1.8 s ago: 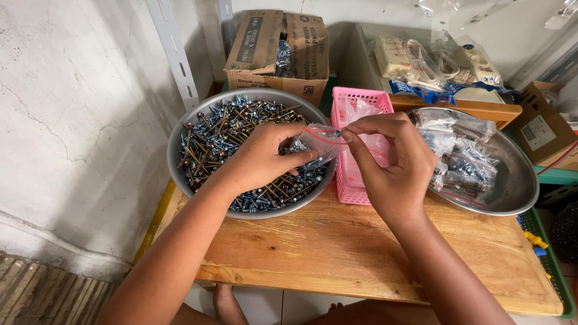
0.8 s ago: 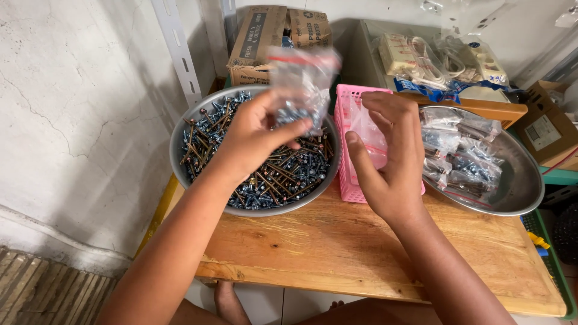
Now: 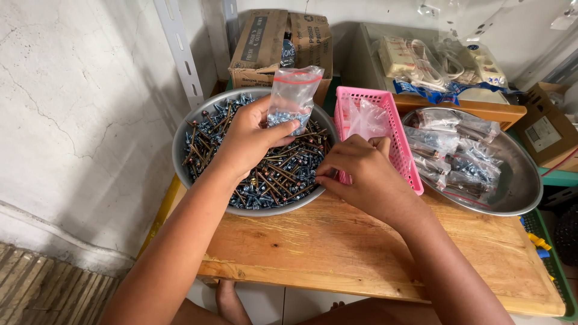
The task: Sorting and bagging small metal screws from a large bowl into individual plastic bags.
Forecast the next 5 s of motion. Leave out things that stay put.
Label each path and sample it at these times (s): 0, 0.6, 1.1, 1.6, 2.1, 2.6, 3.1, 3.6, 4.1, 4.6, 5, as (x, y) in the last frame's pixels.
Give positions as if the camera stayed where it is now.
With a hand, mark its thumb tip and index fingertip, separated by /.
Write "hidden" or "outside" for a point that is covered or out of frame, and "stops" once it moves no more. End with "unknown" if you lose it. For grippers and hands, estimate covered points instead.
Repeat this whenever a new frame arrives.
clear zip bag of short blue screws: (293, 100) (318, 146) (316, 137) (287, 98) (281, 104) (295, 110) (321, 151) (319, 152) (327, 149) (327, 153) (327, 159)
short blue screw: (318, 175) (347, 132) hidden hidden hidden hidden hidden hidden hidden hidden hidden
short blue screw: hidden hidden hidden hidden hidden (321, 157) (346, 132) hidden hidden hidden hidden
left hand: (297, 126)/(298, 108) (316, 161)/(330, 145) (316, 159)/(325, 138) (300, 124)/(302, 108) (286, 105)/(300, 103) (300, 109)/(309, 117) (319, 152)/(323, 151) (323, 155)/(330, 144) (317, 131)/(326, 126) (318, 134)/(326, 134) (326, 141)/(330, 142)
right hand: (322, 182)/(326, 176) (357, 133)/(354, 130) (344, 155)/(338, 125) (307, 178)/(320, 171) (312, 180)/(318, 176) (326, 163)/(333, 159) (355, 128)/(353, 131) (343, 139)/(349, 118) (353, 132)/(361, 115) (361, 130)/(357, 132) (358, 135)/(354, 138)

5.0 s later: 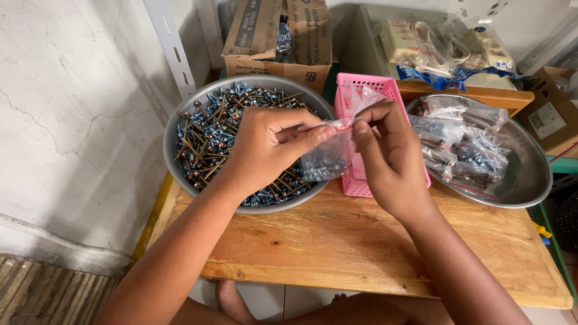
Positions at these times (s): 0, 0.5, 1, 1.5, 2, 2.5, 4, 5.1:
clear zip bag of short blue screws: (329, 150) (339, 145) (343, 156) (342, 158) (353, 142) (344, 106) (383, 157) (381, 153)
left hand: (328, 131)/(332, 132) (326, 126)/(336, 120) (338, 138)/(342, 137) (341, 138)/(336, 149) (339, 154)/(339, 129) (325, 121)/(313, 93) (371, 186)/(358, 162) (373, 173)/(370, 154)
right hand: (362, 123)/(357, 126) (360, 123)/(359, 122) (346, 140)/(351, 141) (346, 136)/(354, 146) (375, 119)/(368, 137) (327, 160)/(344, 123) (386, 129)/(372, 157) (383, 125)/(371, 155)

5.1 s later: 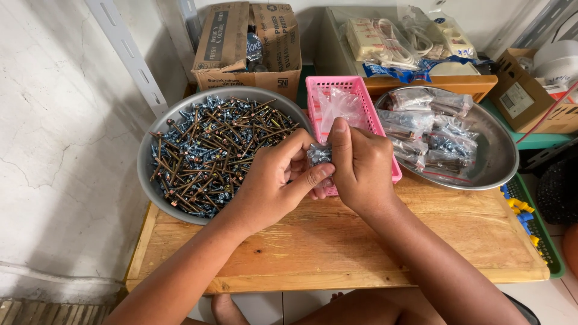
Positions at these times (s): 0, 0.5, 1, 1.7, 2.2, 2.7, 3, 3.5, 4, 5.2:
clear zip bag of short blue screws: (320, 157) (327, 149) (451, 165) (477, 164) (467, 169) (456, 173) stops
clear zip bag with red seal: hidden hidden hidden (362, 145) (362, 145) (345, 139) (389, 80) (363, 92) (352, 82) (345, 136)
left hand: (333, 174)/(328, 156) (337, 166)/(330, 153) (445, 183)/(437, 160) (457, 174)/(464, 160) (338, 144)/(341, 132) (330, 137)/(332, 121) (353, 154)/(334, 160) (362, 151)/(336, 156) (372, 133)/(352, 114) (337, 140)/(362, 99)
right hand: (338, 126)/(332, 156) (342, 132)/(338, 146) (473, 186)/(467, 160) (472, 186)/(481, 166) (398, 148)/(396, 138) (359, 142)/(362, 139) (378, 100)/(387, 104) (385, 97)/(386, 101) (363, 114)/(367, 108) (353, 146)/(344, 131)

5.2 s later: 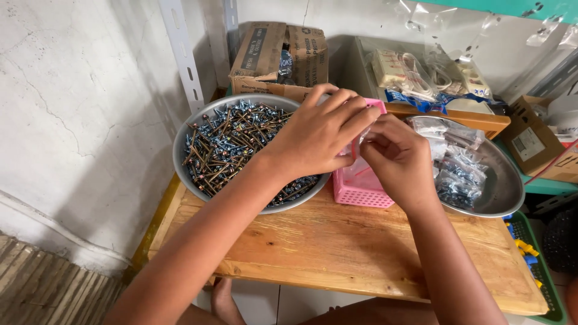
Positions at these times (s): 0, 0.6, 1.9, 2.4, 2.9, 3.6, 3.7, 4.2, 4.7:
clear zip bag with red seal: (358, 141) (331, 135) (254, 90) (289, 124) (294, 124) (258, 105) (253, 100) (256, 93) (286, 122)
long brass screw: hidden hidden hidden (300, 113) (288, 121) hidden hidden hidden hidden
left hand: (349, 145)/(377, 109) (328, 149)/(347, 96) (262, 99)/(255, 75) (299, 131)/(295, 100) (304, 133)/(296, 105) (272, 85)/(269, 81) (269, 82)/(266, 80) (275, 88)/(267, 75) (297, 128)/(294, 103)
right hand: (364, 150)/(358, 135) (343, 146)/(344, 129) (285, 162)/(273, 129) (301, 114)/(306, 97) (285, 126)/(294, 119) (282, 158)/(290, 155) (279, 162)/(286, 159) (278, 171)/(284, 167) (314, 114)/(311, 107)

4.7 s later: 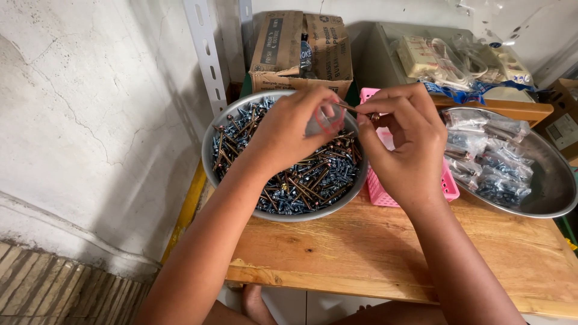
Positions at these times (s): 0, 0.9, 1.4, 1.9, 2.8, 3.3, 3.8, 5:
clear zip bag with red seal: (325, 122) (302, 112) (307, 112) (296, 101) (296, 108) (299, 132) (313, 145) (349, 92)
long brass screw: hidden hidden hidden hidden (363, 113) (350, 108) (348, 114) hidden
left hand: (337, 128)/(336, 102) (319, 103)/(313, 92) (326, 108)/(319, 94) (315, 97)/(308, 79) (315, 114)/(319, 90) (316, 112)/(329, 113) (332, 142)/(347, 130) (344, 124)/(352, 101)
right hand: (363, 115)/(361, 108) (349, 137)/(350, 127) (342, 154)/(339, 146) (307, 179)/(308, 163) (371, 118)/(392, 112) (368, 120)/(381, 118) (371, 117)/(380, 118) (337, 142)/(345, 127)

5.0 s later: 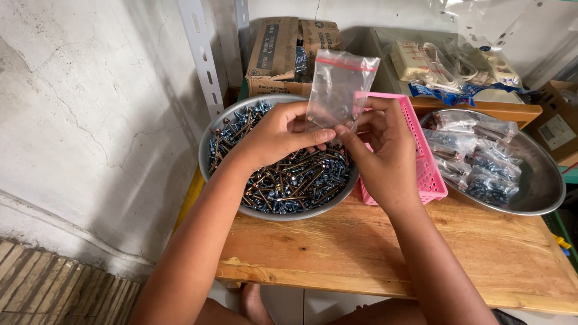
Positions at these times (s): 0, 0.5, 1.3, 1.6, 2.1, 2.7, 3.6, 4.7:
clear zip bag with red seal: (340, 93) (329, 103) (343, 98) (337, 109) (346, 120) (339, 111) (287, 85) (327, 141)
left hand: (335, 124)/(343, 102) (333, 125)/(331, 98) (329, 129)/(324, 99) (331, 149)/(336, 115) (333, 137)/(337, 105) (322, 130)/(323, 112) (281, 78)/(293, 79) (333, 136)/(339, 125)
right hand: (329, 141)/(336, 127) (353, 118)/(366, 111) (352, 126)/(363, 124) (356, 123)/(375, 108) (358, 127)/(359, 119) (357, 121)/(355, 124) (315, 184)/(308, 176) (386, 107)/(404, 100)

